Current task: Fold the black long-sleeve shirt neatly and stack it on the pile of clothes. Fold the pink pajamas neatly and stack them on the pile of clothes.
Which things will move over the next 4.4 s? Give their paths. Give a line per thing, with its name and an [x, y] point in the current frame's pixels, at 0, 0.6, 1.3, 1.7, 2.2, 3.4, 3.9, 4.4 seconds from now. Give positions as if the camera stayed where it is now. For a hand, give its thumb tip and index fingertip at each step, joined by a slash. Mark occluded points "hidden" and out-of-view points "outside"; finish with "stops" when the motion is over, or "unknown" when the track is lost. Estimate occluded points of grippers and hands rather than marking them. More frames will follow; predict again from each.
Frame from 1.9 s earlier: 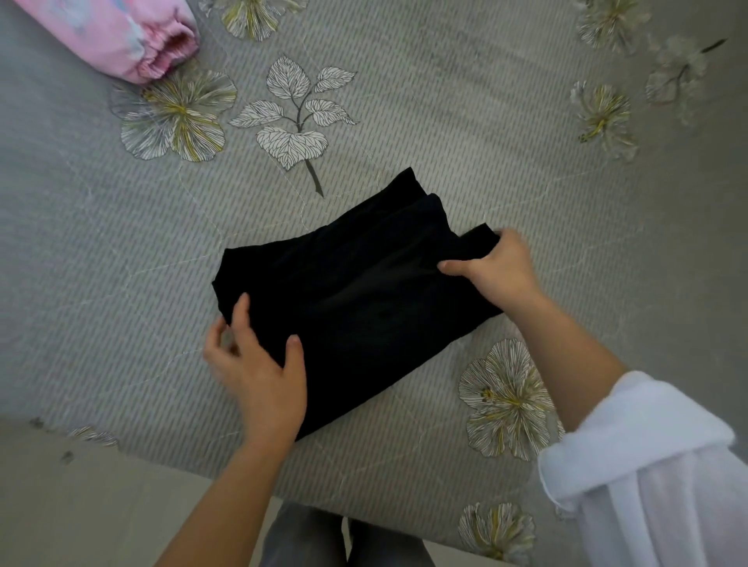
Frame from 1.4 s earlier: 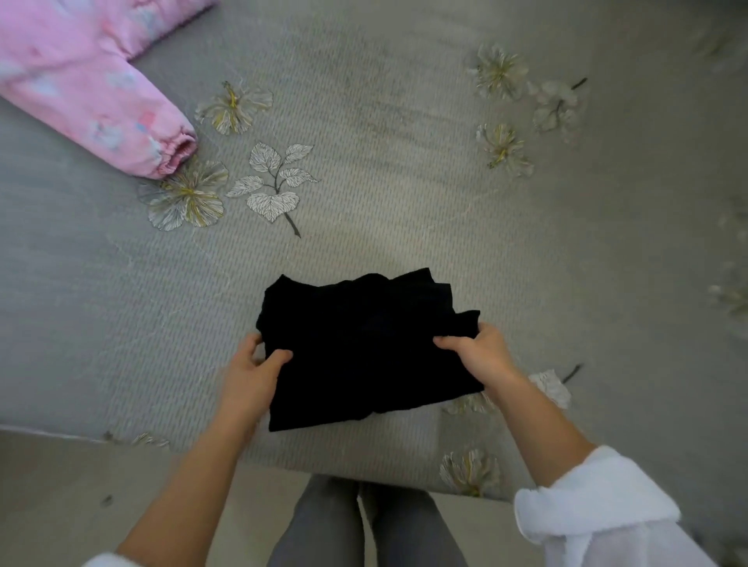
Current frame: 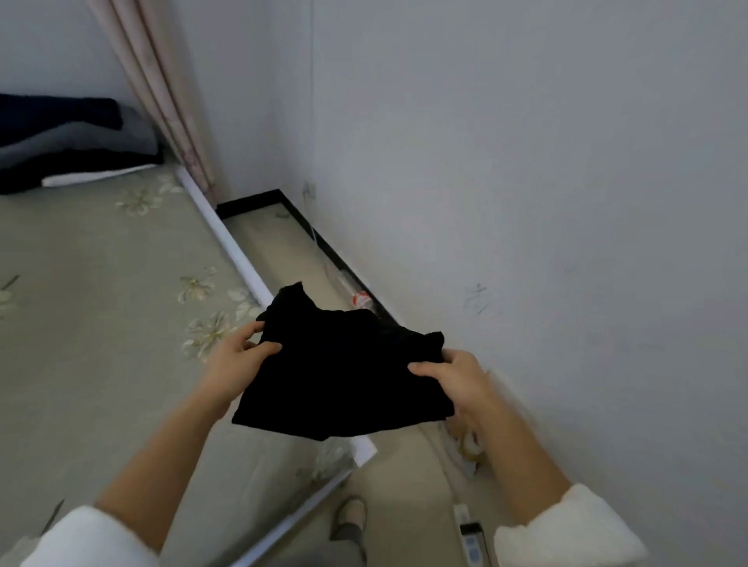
black long-sleeve shirt: [345, 368] [388, 216] [288, 148] [187, 97] [88, 57] [43, 91] [51, 75] [51, 75]
left hand: [276, 343]/[281, 325] [345, 209]/[337, 199] [246, 156]/[240, 148] [145, 106]/[136, 96] [35, 57]/[27, 60] [45, 121]/[16, 124] [58, 128]/[39, 136] [202, 200]/[193, 217]
right hand: [407, 368]/[412, 360] [424, 214]/[423, 216] [314, 144]/[313, 148] [220, 101]/[218, 103] [122, 59]/[123, 65] [85, 115]/[68, 114] [77, 114]/[63, 115] [181, 194]/[155, 204]

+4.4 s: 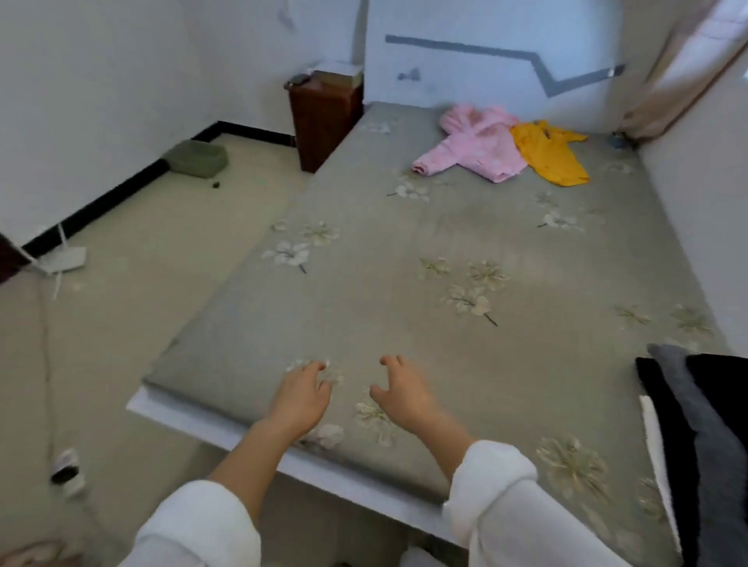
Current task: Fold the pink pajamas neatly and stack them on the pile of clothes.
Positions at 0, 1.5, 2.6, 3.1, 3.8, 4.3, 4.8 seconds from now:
left hand: [325, 378]/[322, 364] outside/[2, 181] [242, 93]/[252, 92] [297, 77]/[305, 79] [379, 83]/[384, 86] [418, 117]/[425, 118] [422, 124]/[430, 125]
right hand: [370, 382]/[381, 357] [49, 197]/[70, 190] [259, 107]/[274, 107] [304, 92]/[318, 94] [385, 91]/[395, 96] [419, 121]/[428, 125] [444, 133]/[454, 128]

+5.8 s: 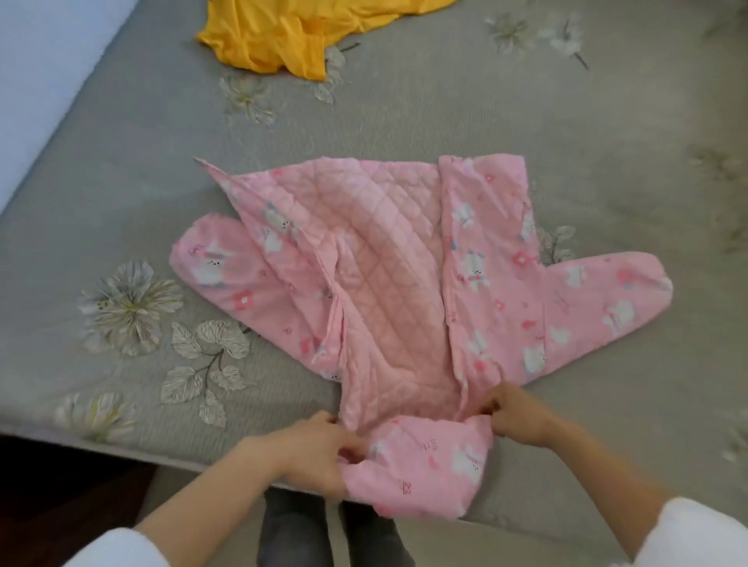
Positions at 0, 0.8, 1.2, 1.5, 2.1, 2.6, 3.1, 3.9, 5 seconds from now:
pink hooded pajama top: [403, 298] [424, 284] [426, 280] [418, 289] [445, 248] [448, 249] [445, 261] [443, 266] [430, 257]
left hand: [348, 491]/[368, 473] [416, 301]/[411, 239] [431, 309]/[425, 289] [363, 251]/[334, 217] [392, 252]/[385, 241] [380, 349]/[410, 298] [318, 404]/[344, 383] [409, 240]/[396, 259] [476, 278]/[471, 240]
right hand: [490, 428]/[469, 436] [485, 336]/[480, 317] [446, 344]/[429, 321] [511, 262]/[520, 241] [477, 303]/[489, 274] [467, 349]/[461, 328] [492, 452]/[474, 405] [513, 297]/[505, 311] [519, 294]/[522, 278]

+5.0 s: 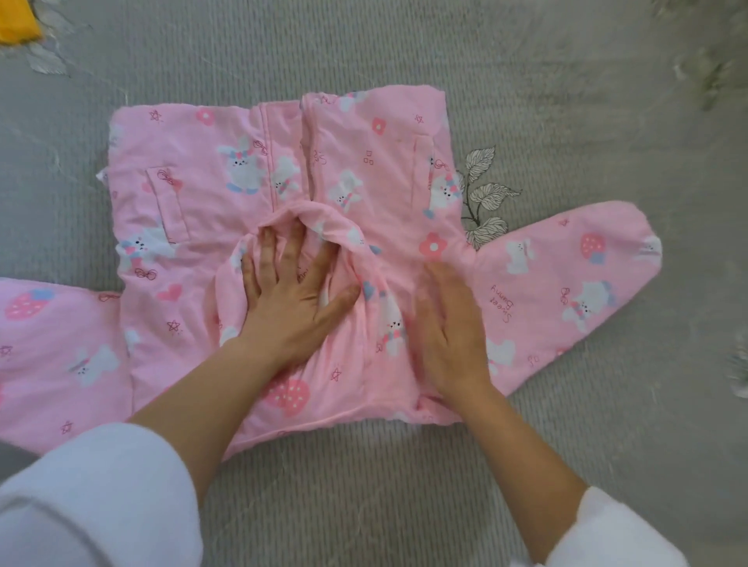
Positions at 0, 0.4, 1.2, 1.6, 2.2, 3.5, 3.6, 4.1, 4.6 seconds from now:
pink hooded pajama top: [298, 263] [286, 265] [293, 274] [299, 267] [299, 264] [361, 406] [356, 393] [340, 373] [355, 375]
left hand: [354, 288]/[333, 229] [365, 292]/[334, 227] [347, 296]/[333, 227] [67, 377]/outside [206, 310]/[184, 246] [194, 364]/[237, 394] [86, 359]/[150, 330] [291, 378]/[280, 314] [301, 376]/[270, 320]
right hand: [421, 291]/[426, 260] [553, 294]/[566, 290] [329, 242]/[332, 194] [252, 298]/[295, 224] [258, 303]/[290, 227] [404, 430]/[396, 416] [398, 392]/[392, 392] [358, 325]/[344, 274] [417, 329]/[414, 279]

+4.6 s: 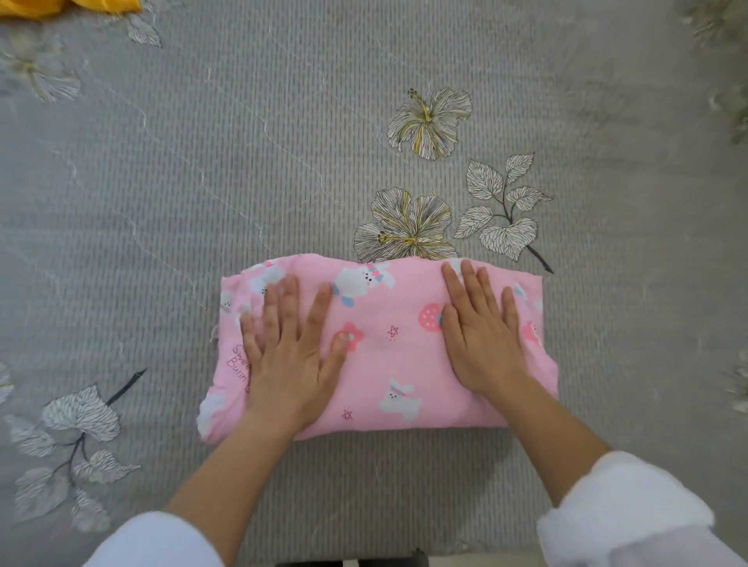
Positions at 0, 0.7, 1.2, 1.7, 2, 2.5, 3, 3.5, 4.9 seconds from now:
pink hooded pajama top: [383, 345] [394, 394] outside hidden hidden outside outside outside outside
left hand: [343, 333]/[320, 281] [262, 374]/[235, 369] [484, 472]/[456, 407] outside outside outside outside outside outside
right hand: [448, 306]/[450, 263] [494, 360]/[521, 370] outside outside unknown

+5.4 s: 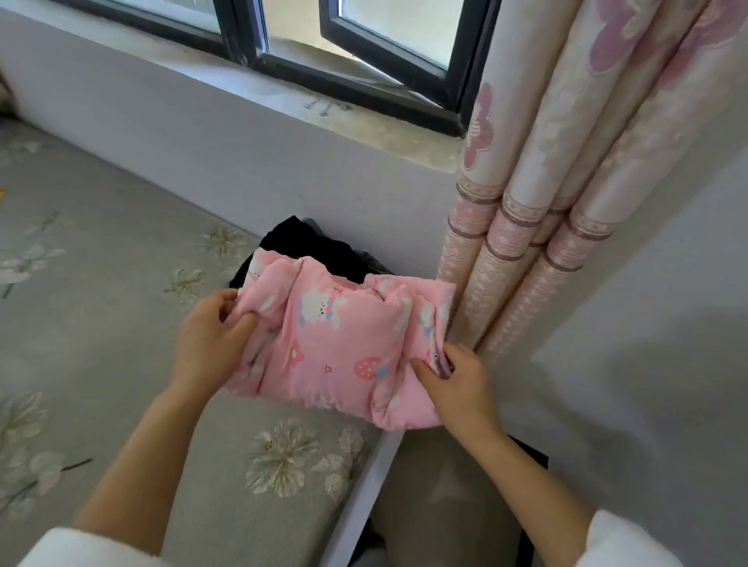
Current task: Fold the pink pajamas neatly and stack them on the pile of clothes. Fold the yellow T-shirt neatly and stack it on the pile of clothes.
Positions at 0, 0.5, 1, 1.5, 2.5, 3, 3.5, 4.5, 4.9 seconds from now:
pink hooded pajama top: [337, 341] [316, 232] [304, 235] [306, 251] [321, 337] hidden hidden hidden hidden
left hand: [251, 314]/[250, 297] [255, 216]/[247, 213] [300, 254]/[285, 237] [292, 273]/[273, 256] outside unknown
right hand: [413, 361]/[431, 375] [379, 285]/[381, 291] [334, 279]/[335, 249] [327, 288]/[328, 264] outside unknown

